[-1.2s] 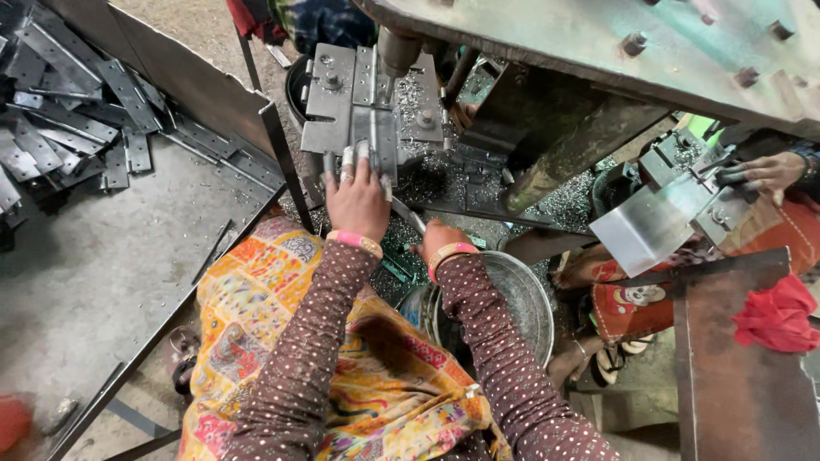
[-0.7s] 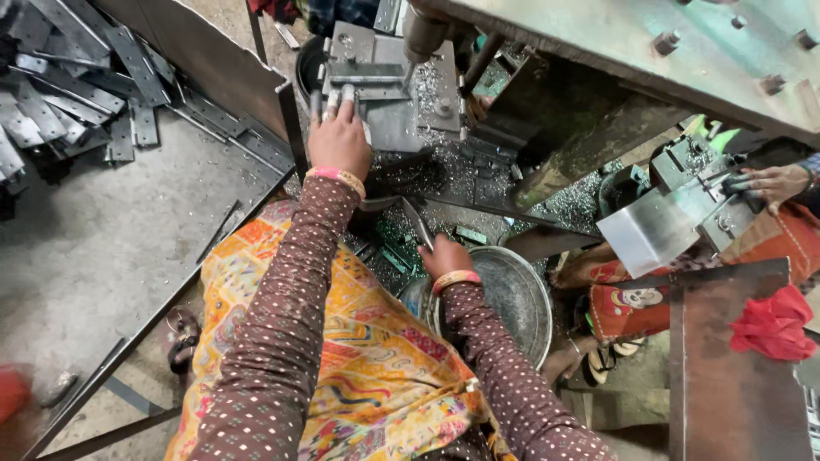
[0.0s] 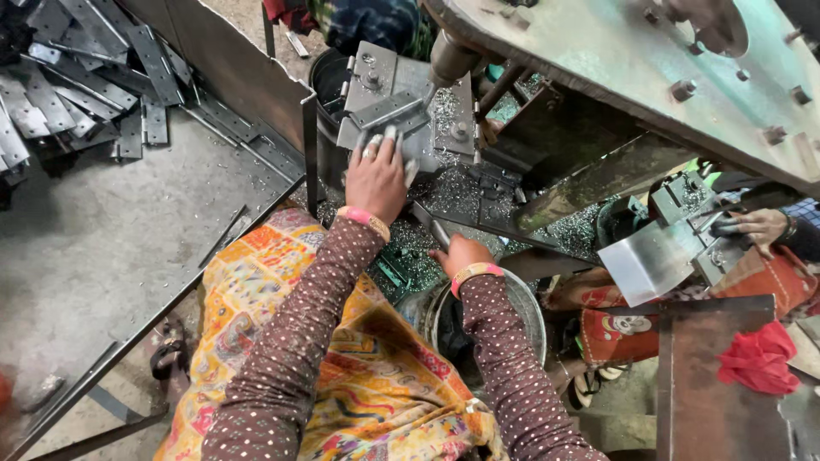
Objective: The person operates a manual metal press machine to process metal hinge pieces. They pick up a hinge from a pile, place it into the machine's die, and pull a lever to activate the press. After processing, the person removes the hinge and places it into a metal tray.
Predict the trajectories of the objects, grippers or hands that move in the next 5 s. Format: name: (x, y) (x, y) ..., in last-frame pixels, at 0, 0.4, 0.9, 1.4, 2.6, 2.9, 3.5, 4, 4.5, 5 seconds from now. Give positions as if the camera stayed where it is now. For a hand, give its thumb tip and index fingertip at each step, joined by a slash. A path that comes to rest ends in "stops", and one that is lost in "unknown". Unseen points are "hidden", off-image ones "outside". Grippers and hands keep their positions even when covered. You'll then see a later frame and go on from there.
metal hinge piece: (389, 115) (405, 136) (411, 105) (412, 108) (412, 81) (412, 74) (415, 130) (425, 110) (417, 141) (414, 113)
bent metal lever handle: (434, 228) (436, 230) (437, 235) (433, 246) (433, 239) (436, 227) (446, 215) (431, 214) (432, 211) (423, 222)
left hand: (411, 155)/(393, 129) (418, 177)/(401, 156) (414, 140)/(406, 138) (407, 139)/(403, 134) (416, 138)/(411, 134) (407, 114)/(402, 117) (422, 185)/(418, 163) (435, 131)/(425, 118) (419, 171)/(394, 155) (410, 151)/(399, 133)
right hand: (431, 252)/(454, 248) (431, 255)/(456, 250) (432, 258)/(455, 259) (426, 267)/(444, 270) (427, 261)/(447, 257) (432, 251)/(453, 240) (455, 204)/(470, 204) (445, 214)/(461, 222) (442, 221)/(454, 226) (421, 249)/(437, 248)

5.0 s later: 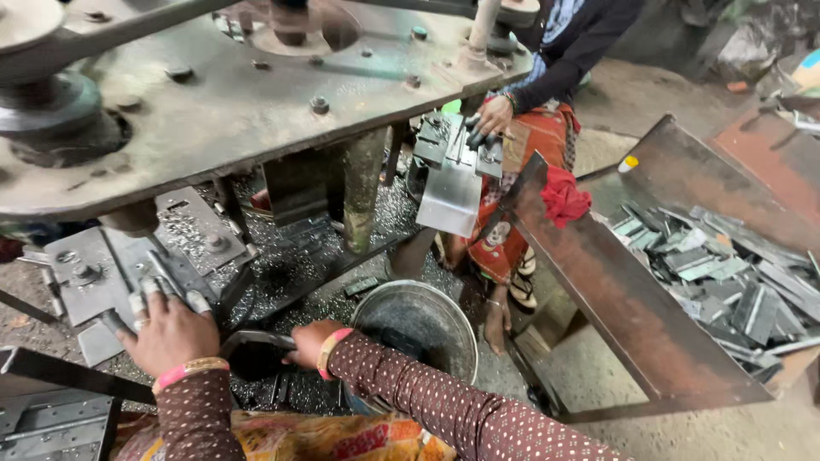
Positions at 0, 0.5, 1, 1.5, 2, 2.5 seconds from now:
metal hinge piece: (167, 275) (158, 285) (161, 276) (148, 271) (150, 273) (144, 268)
left hand: (191, 307)/(170, 300) (185, 317)/(173, 312) (175, 319)/(168, 317) (160, 303)/(153, 311) (163, 308)/(164, 316) (187, 304)/(188, 307)
right hand: (286, 362)/(304, 345) (299, 369)/(316, 357) (300, 364)/(314, 352) (292, 367)/(308, 355) (282, 358)/(298, 349) (291, 351)/(306, 336)

